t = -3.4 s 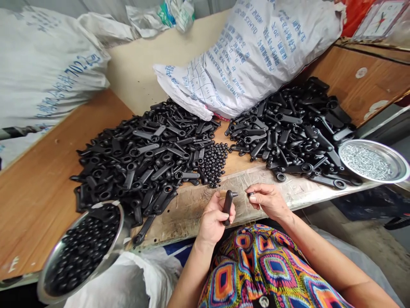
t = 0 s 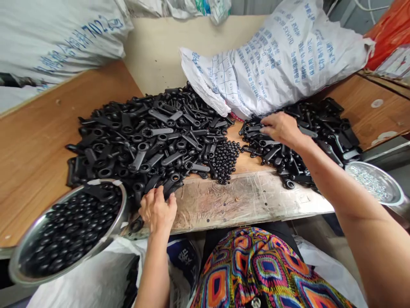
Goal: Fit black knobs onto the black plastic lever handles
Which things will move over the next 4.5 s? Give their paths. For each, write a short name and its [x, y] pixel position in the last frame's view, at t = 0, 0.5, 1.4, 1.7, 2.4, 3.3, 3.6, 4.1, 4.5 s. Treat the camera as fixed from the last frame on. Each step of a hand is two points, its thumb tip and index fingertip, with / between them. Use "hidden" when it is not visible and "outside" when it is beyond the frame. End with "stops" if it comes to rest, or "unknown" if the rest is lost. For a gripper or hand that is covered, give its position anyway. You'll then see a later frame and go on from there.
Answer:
black plastic lever handle: hidden [177, 187] [214, 196] [224, 201] [234, 200] [248, 190] [248, 190] [252, 190] [252, 187]
small black knob: hidden hidden [255, 185] [273, 192] [268, 190] [263, 188] [263, 187] [262, 187] hidden
left hand: [173, 193]/[165, 186] [173, 195]/[168, 186] [213, 199]/[216, 190] [226, 208]/[228, 193] [245, 208]/[244, 195] [250, 191]/[250, 179] [249, 191]/[246, 178] [250, 192]/[244, 179] [246, 191]/[248, 183]
right hand: [263, 131]/[264, 128] [241, 170]/[240, 172] [259, 187]/[252, 184] [278, 194]/[271, 189] [272, 192]/[264, 188] [267, 188]/[261, 188] [266, 187]/[261, 187] [265, 187]/[262, 188] [277, 168]/[269, 157]

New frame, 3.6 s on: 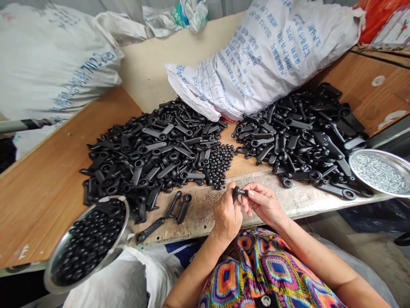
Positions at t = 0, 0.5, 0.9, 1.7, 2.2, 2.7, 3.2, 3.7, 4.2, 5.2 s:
black plastic lever handle: [236, 195] [239, 195] [246, 190] [236, 202] [265, 124] hidden hidden hidden hidden hidden
black plastic lever handle: [173, 204] [173, 204] [173, 204] [173, 204] [176, 203] [177, 197] [166, 214] [193, 204] [227, 203] [216, 203]
left hand: [236, 197]/[234, 184] [239, 197]/[234, 184] [240, 195]/[242, 187] [229, 209]/[224, 194] [180, 206]/[172, 202] [180, 203]/[177, 193] [169, 217]/[170, 210] [194, 206]/[199, 196] [223, 205]/[233, 202] [220, 209]/[218, 198]
right hand: [249, 192]/[244, 193] [249, 192]/[248, 193] [259, 171]/[252, 159] [247, 200]/[242, 196] [263, 126]/[261, 121] [238, 174]/[237, 175] [230, 157]/[233, 156] [241, 170]/[239, 170] [255, 191]/[256, 190] [264, 193]/[265, 194]

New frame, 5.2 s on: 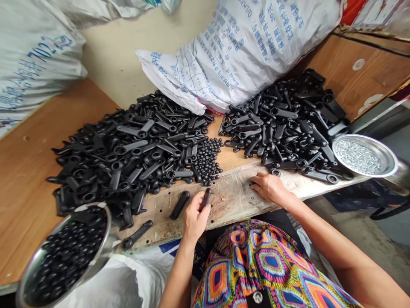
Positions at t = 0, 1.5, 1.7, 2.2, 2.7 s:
black plastic lever handle: [205, 199] [218, 209] [219, 209] [219, 205] hidden
small black knob: [252, 183] [230, 201] [230, 201] [228, 201] hidden
left hand: [210, 206]/[207, 194] [226, 210]/[223, 191] [227, 210]/[223, 192] [225, 204]/[224, 189] [237, 204]/[239, 198]
right hand: [254, 185]/[255, 186] [230, 206]/[227, 202] [231, 203]/[226, 202] [229, 201]/[227, 202] [225, 188]/[217, 175]

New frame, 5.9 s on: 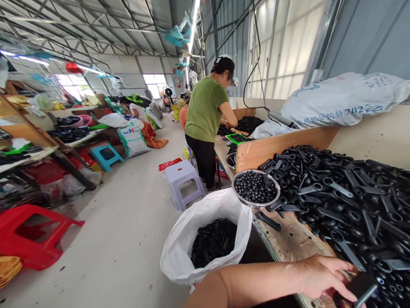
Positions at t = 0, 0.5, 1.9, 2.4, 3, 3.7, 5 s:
black plastic lever handle: [360, 288] outside outside outside outside hidden hidden
left hand: [360, 307]/[377, 291] outside outside outside outside [316, 260]/[313, 243] [295, 230]/[292, 219]

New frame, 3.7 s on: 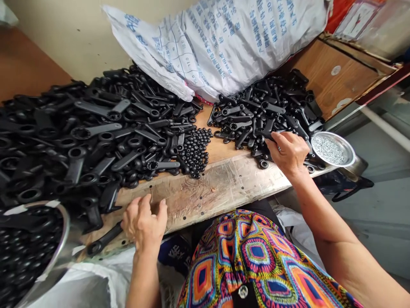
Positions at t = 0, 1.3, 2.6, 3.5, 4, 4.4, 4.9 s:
black plastic lever handle: [106, 239] hidden [188, 199] [180, 206] [211, 197] [218, 194] [220, 199]
small black knob: hidden hidden hidden [210, 166] [223, 191] [227, 190] [227, 196]
left hand: [163, 202]/[152, 195] [129, 212]/[118, 208] [178, 208]/[186, 191] [186, 200]/[187, 197] [220, 199]/[217, 197] [221, 195]/[224, 192] [219, 201]/[222, 189]
right hand: [269, 140]/[271, 137] [248, 179]/[241, 173] [216, 166]/[215, 169] [211, 170]/[210, 170] [227, 191]/[221, 190] [230, 190]/[226, 191] [229, 192]/[228, 198]

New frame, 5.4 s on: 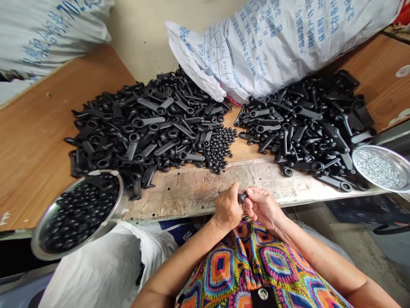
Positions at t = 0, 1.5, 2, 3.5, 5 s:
black plastic lever handle: hidden hidden [145, 176] [209, 181] [230, 184]
small black knob: hidden hidden hidden [250, 179] [242, 185]
left hand: [239, 196]/[238, 184] [161, 180]/[149, 175] [153, 189]/[144, 184] [210, 182]/[209, 175] [232, 187]/[232, 171]

